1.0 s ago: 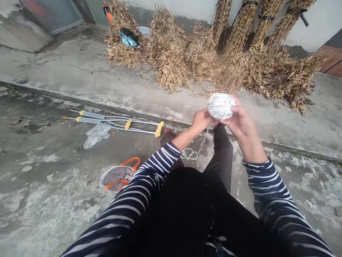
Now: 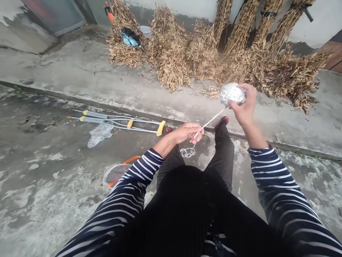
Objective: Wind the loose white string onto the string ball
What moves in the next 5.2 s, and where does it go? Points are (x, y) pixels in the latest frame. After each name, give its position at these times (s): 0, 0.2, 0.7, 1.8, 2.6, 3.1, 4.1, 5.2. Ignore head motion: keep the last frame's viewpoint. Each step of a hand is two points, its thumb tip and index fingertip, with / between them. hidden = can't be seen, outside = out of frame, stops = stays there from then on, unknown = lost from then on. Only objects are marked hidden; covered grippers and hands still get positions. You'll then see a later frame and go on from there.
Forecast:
white string ball: (232, 95) (215, 114) (209, 142) (240, 117) (299, 98) (230, 104) (245, 90) (218, 107)
left hand: (205, 129)/(202, 134) (202, 121)/(198, 126) (201, 130)/(197, 132) (194, 143)/(191, 146) (201, 131)/(200, 133) (223, 123)/(225, 120) (200, 129)/(200, 129) (207, 116)/(208, 118)
right hand: (224, 106)/(230, 91) (216, 121)/(215, 110) (217, 140)/(205, 127) (247, 121)/(250, 112) (312, 112)/(314, 106) (239, 106)/(239, 94) (254, 94)/(253, 86) (227, 108)/(222, 98)

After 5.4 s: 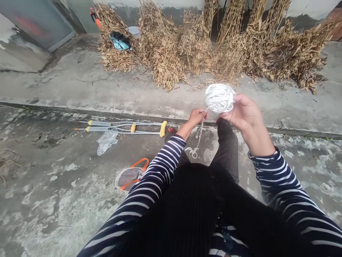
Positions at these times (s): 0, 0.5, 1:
white string ball: (219, 98) (234, 91) (236, 89)
left hand: (205, 114)/(207, 117) (201, 114)/(203, 115) (206, 121)/(208, 123)
right hand: (228, 98)/(222, 87) (246, 94)/(241, 83) (232, 97)/(239, 81)

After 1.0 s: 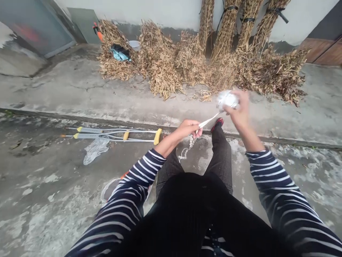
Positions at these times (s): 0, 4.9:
white string ball: (228, 101) (258, 124)
left hand: (200, 129)/(202, 132) (182, 118)/(181, 117)
right hand: (224, 108)/(230, 94) (265, 124)/(262, 112)

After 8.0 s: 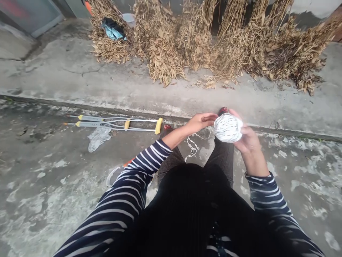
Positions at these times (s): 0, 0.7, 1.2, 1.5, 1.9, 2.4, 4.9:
white string ball: (228, 128) (223, 134) (223, 132) (229, 129) (250, 121) (226, 130) hidden
left hand: (215, 123)/(217, 117) (210, 117)/(202, 125) (201, 137)/(197, 140) (195, 127)/(193, 128) (198, 117)/(198, 118) (219, 124)/(221, 119) unknown
right hand: (236, 129)/(229, 111) (230, 137)/(223, 117) (229, 136)/(225, 122) (237, 132)/(231, 117) (260, 123)/(253, 107) (233, 132)/(229, 119) unknown

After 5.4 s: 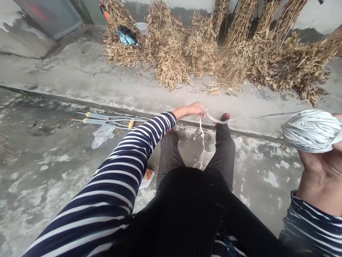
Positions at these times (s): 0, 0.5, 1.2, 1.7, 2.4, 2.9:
white string ball: hidden (263, 126) (231, 130) (236, 116) (230, 104) (234, 102)
left hand: (207, 108)/(206, 112) (199, 108)/(198, 106) (218, 124)/(217, 129) (205, 140)/(203, 142) (209, 119)/(211, 112) (215, 125)/(215, 127)

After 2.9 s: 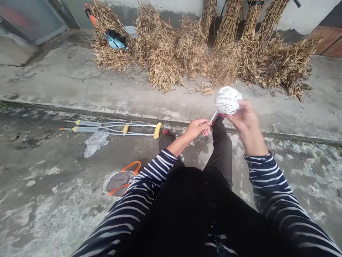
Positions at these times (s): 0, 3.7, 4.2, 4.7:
white string ball: (228, 100) hidden hidden (279, 99)

